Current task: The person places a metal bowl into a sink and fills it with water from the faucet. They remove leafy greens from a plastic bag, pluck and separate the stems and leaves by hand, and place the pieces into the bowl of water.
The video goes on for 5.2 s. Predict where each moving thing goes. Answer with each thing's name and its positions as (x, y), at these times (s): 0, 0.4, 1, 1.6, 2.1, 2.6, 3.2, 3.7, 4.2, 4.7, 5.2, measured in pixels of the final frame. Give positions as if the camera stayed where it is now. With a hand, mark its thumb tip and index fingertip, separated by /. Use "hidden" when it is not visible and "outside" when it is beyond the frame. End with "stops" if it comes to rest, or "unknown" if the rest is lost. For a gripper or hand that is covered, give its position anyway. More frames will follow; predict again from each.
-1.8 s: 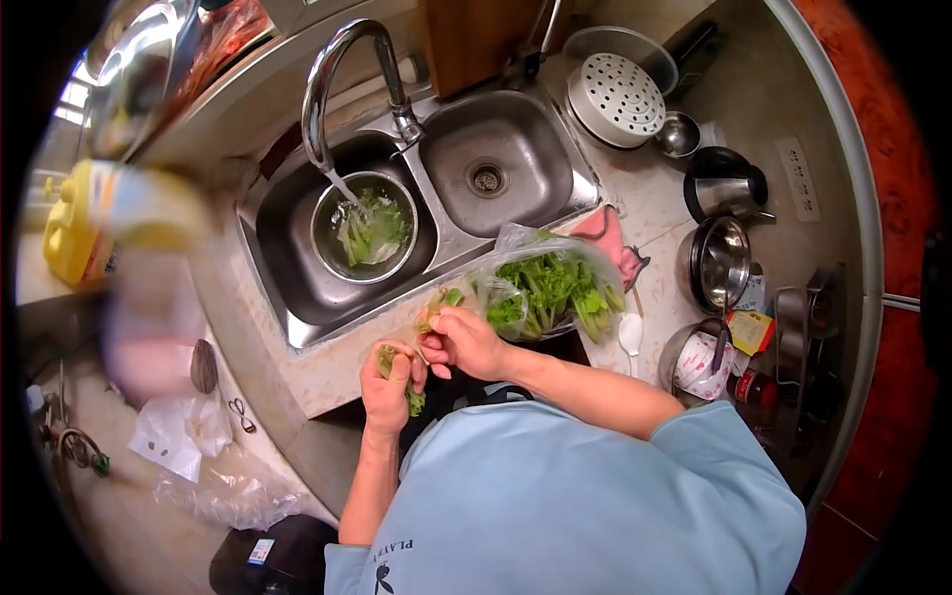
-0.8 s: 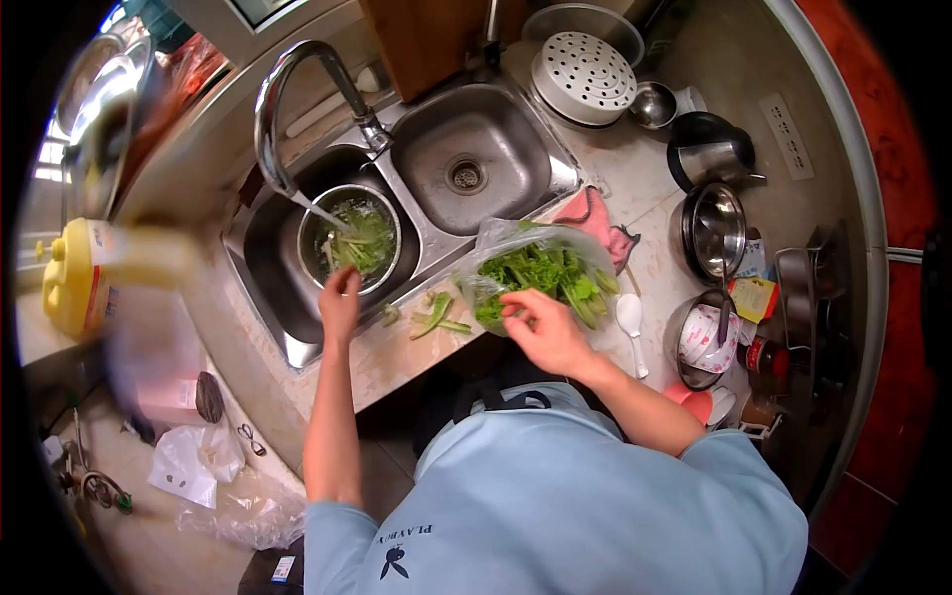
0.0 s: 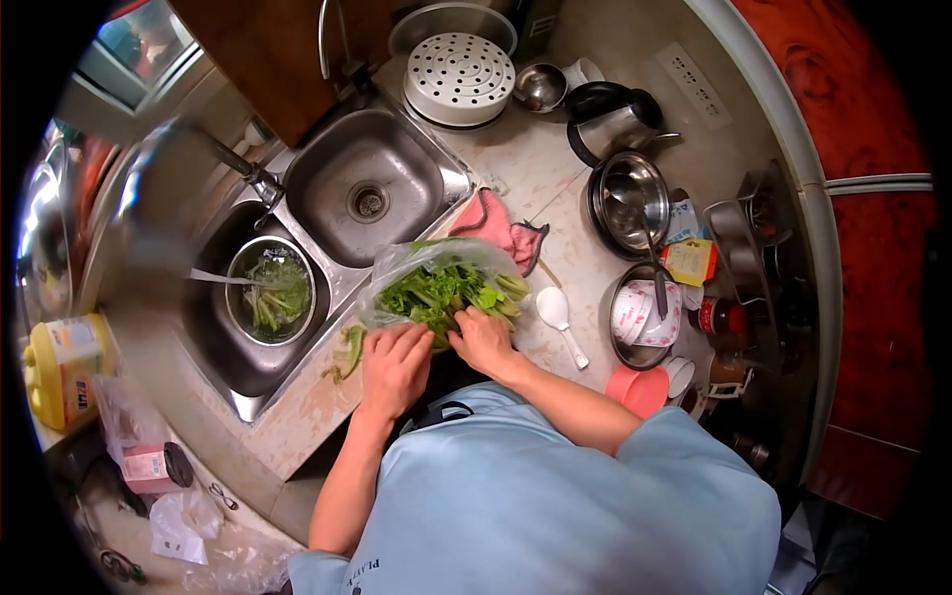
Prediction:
slender head of leafy greens: hidden (431, 314) (420, 322) (336, 362) (330, 387) (278, 365) (273, 370) (296, 389) (290, 374) (264, 382) (258, 341)
left hand: (424, 353)/(431, 335) (410, 348)/(407, 329) (401, 355)/(384, 324) (340, 368)/(336, 353) (318, 407)/(324, 412) (273, 362)/(280, 344) (269, 363)/(274, 352) (295, 382)/(302, 380) (300, 376)/(305, 374) (267, 381)/(290, 377) (236, 348)/(259, 346)
right hand: (451, 334)/(463, 327) (451, 333)/(460, 323) (435, 324)/(439, 304) (343, 368)/(317, 338) (343, 372)/(355, 372) (284, 362)/(288, 364) (274, 352)/(262, 345) (310, 352)/(326, 351) (297, 369)/(315, 372) (252, 389)/(260, 385) (244, 316)/(250, 318)

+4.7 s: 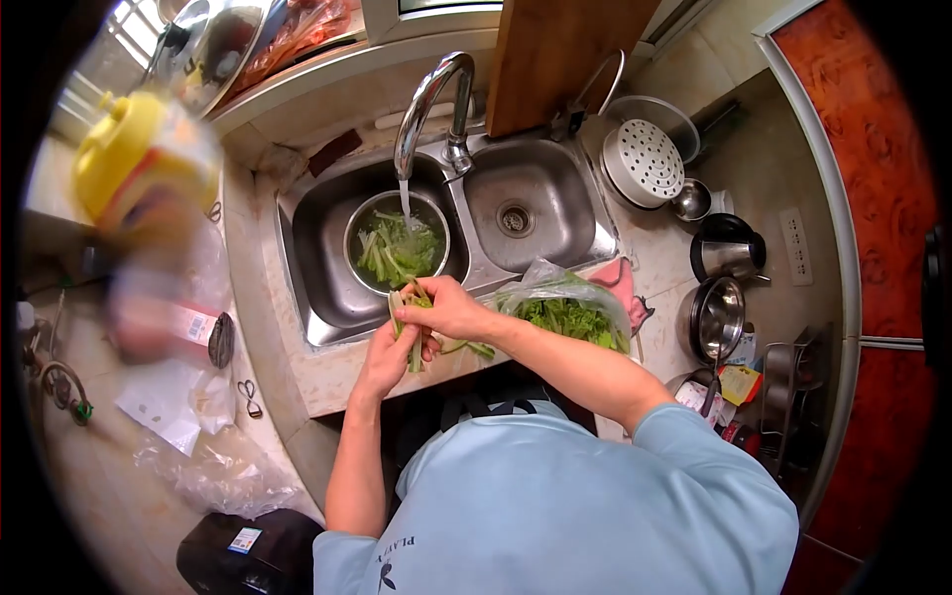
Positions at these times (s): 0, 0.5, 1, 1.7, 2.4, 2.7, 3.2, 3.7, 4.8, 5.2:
slender head of leafy greens: (409, 315) (396, 277) hidden hidden hidden hidden hidden hidden hidden hidden
medium head of leafy greens: hidden hidden hidden hidden (561, 325) (565, 316) (469, 322) (447, 328) (456, 317) (451, 320)
left hand: (414, 317)/(431, 325) (370, 271)/(391, 282) (374, 291)/(364, 283) (409, 309)/(405, 291) (525, 345)/(530, 327) (541, 338)/(539, 301) (453, 315)/(448, 315) (428, 310)/(423, 294) (401, 293)/(413, 279) (419, 312)/(418, 305)
right hand: (398, 315)/(403, 316) (398, 249)/(400, 254) (436, 169)/(440, 180) (496, 229)/(498, 227) (578, 345)/(585, 329) (581, 330)/(587, 312) (469, 307)/(463, 298) (444, 301)/(445, 297) (433, 301)/(430, 293) (433, 319)/(435, 319)

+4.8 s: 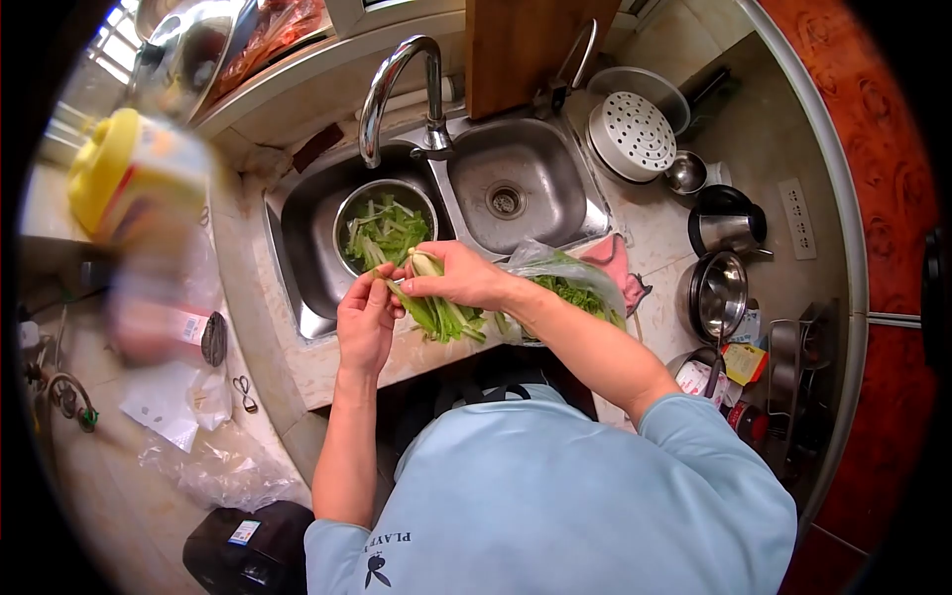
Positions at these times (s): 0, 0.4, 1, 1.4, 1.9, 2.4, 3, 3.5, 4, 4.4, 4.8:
medium head of leafy greens: (431, 302) (430, 305) (428, 248) (424, 257) (423, 313) (429, 286) (398, 277) (388, 284) (366, 303) (390, 301) (420, 284)
left hand: (376, 280)/(388, 266) (397, 299)/(397, 291) (415, 337)/(406, 324) (396, 324)/(392, 313) (409, 303)/(408, 291) (393, 287)/(391, 289) (369, 312)/(379, 304) (396, 282)/(404, 280) (376, 306)/(378, 306) (391, 294)/(392, 294) (353, 291)/(350, 294)
right hand: (404, 286)/(403, 280) (410, 306)/(413, 305) (405, 225)/(412, 228) (403, 223)/(411, 229) (412, 300)/(406, 279) (416, 268)/(408, 265) (432, 254)/(438, 262) (405, 268)/(410, 273) (419, 254)/(432, 269) (396, 283)/(405, 288) (415, 288)/(425, 298)

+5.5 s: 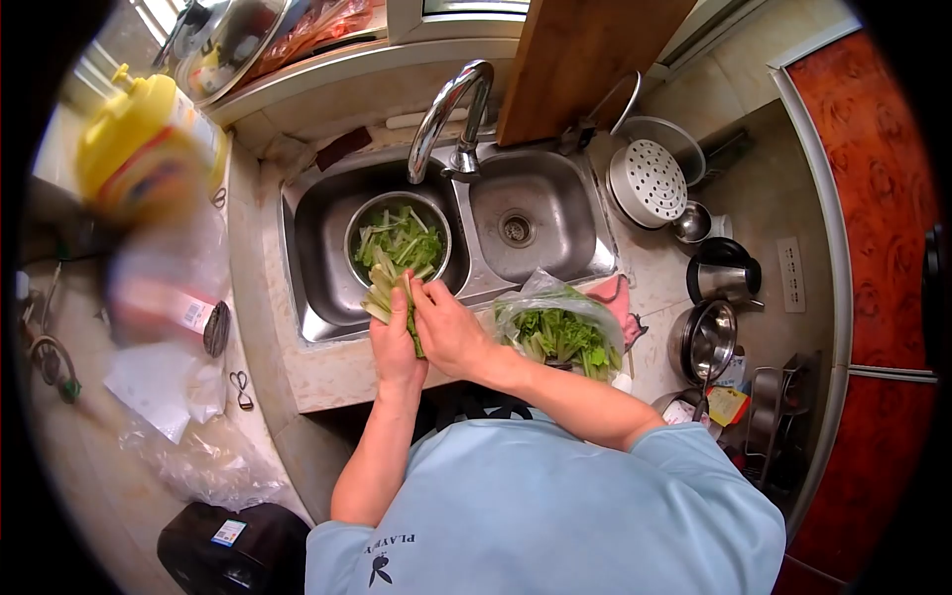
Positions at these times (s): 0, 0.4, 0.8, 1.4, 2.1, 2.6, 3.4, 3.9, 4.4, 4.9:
medium head of leafy greens: (393, 302) (392, 303) (419, 320) (437, 349) (407, 332) (399, 340) hidden hidden hidden hidden
leafy green stalk: (466, 344) (466, 344) (466, 344) (466, 344) (466, 344) (466, 344) (474, 333) (435, 319) (443, 326) (428, 335)
left hand: (396, 288)/(404, 274) (392, 287)/(398, 277) (410, 317)/(414, 297) (433, 353)/(447, 332) (429, 317)/(427, 326) (405, 308)/(409, 315) (459, 357)/(460, 342) (426, 326)/(426, 319) (431, 331)/(436, 331) (436, 333)/(439, 337)
right hand: (417, 316)/(411, 280) (414, 305)/(417, 294) (443, 288)/(445, 310) (455, 327)/(462, 329) (452, 321)/(452, 315) (460, 301)/(455, 310) (485, 351)/(480, 344) (470, 344)/(465, 340) (451, 351)/(444, 360) (458, 352)/(455, 367)

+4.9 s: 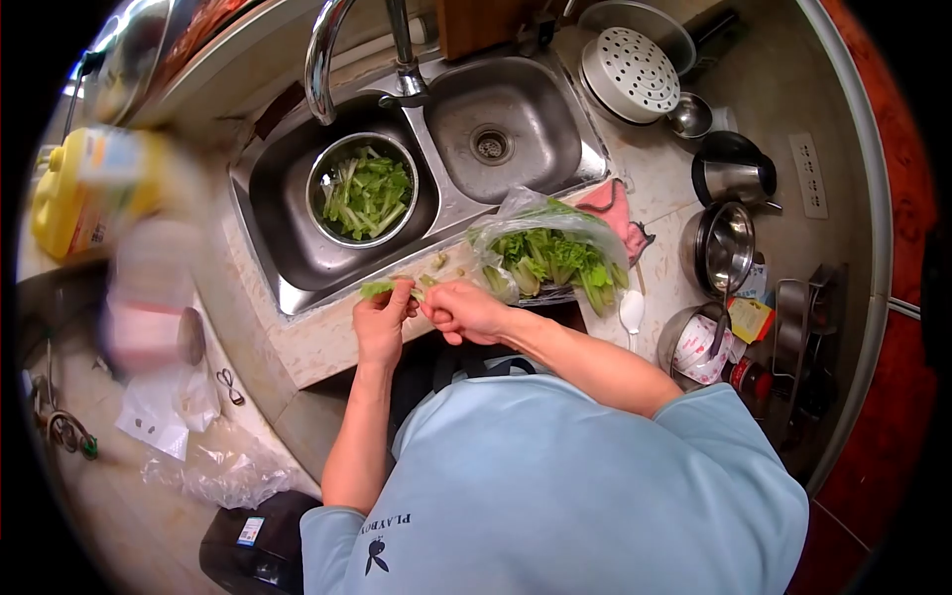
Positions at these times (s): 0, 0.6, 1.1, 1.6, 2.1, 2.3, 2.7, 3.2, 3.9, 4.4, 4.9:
large head of leafy greens: hidden hidden hidden hidden hidden hidden hidden hidden (549, 271) (571, 279) (455, 318)
leafy green stalk: (387, 289) (363, 236) hidden hidden hidden hidden hidden hidden hidden hidden hidden
short green stem piece: (443, 294) (443, 294) (444, 293) (410, 299) (396, 297) (395, 298) (431, 275) (419, 290) stops
left hand: (402, 282)/(409, 285) (385, 248)/(370, 239) (460, 327)/(460, 314) (361, 299)/(373, 300) (387, 296)/(393, 288) (394, 292)/(389, 297) (424, 285)/(414, 275) (489, 292)/(505, 272) (503, 300)/(513, 280) (509, 291)/(517, 269) (440, 289)/(460, 258)
right hand: (429, 299)/(429, 317) (458, 279)/(454, 274) (466, 278)/(459, 276) (428, 288)/(417, 305) (427, 298)/(426, 304) (454, 292)/(456, 293) (452, 290)/(449, 277) (514, 304)/(515, 302) (555, 292)/(569, 279) (603, 274)/(610, 251) (474, 279)/(459, 246)

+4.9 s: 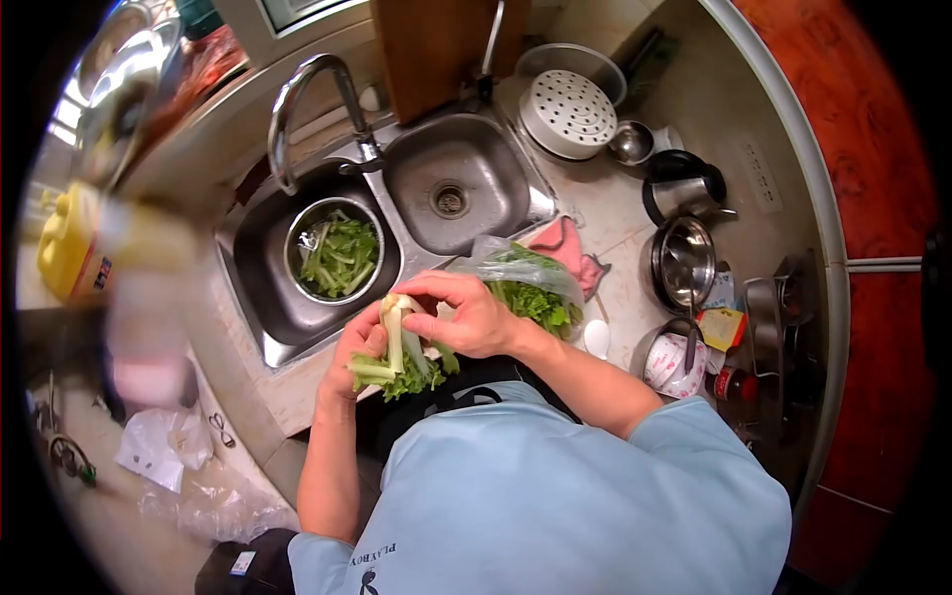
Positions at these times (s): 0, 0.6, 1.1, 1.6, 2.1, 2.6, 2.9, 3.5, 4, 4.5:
large head of leafy greens: (402, 353) (348, 337) (361, 342) (355, 343) (343, 346) (296, 374) (320, 338) (315, 364) (306, 358) (349, 313)
left hand: (387, 328)/(407, 302) (345, 326)/(332, 314) (318, 323)/(331, 299) (344, 335)/(331, 320) (328, 347)/(314, 328) (283, 347)/(286, 337) (312, 334)/(292, 316) (288, 345)/(308, 325) (271, 349)/(283, 326) (308, 321)/(307, 315)
right hand: (413, 316)/(398, 290) (357, 316)/(362, 297) (344, 319)/(345, 307) (358, 327)/(368, 320) (356, 334)/(364, 335) (355, 292)/(366, 297) (309, 331)/(315, 314) (294, 275)/(295, 286) (291, 232)/(301, 228) (333, 311)/(333, 297)

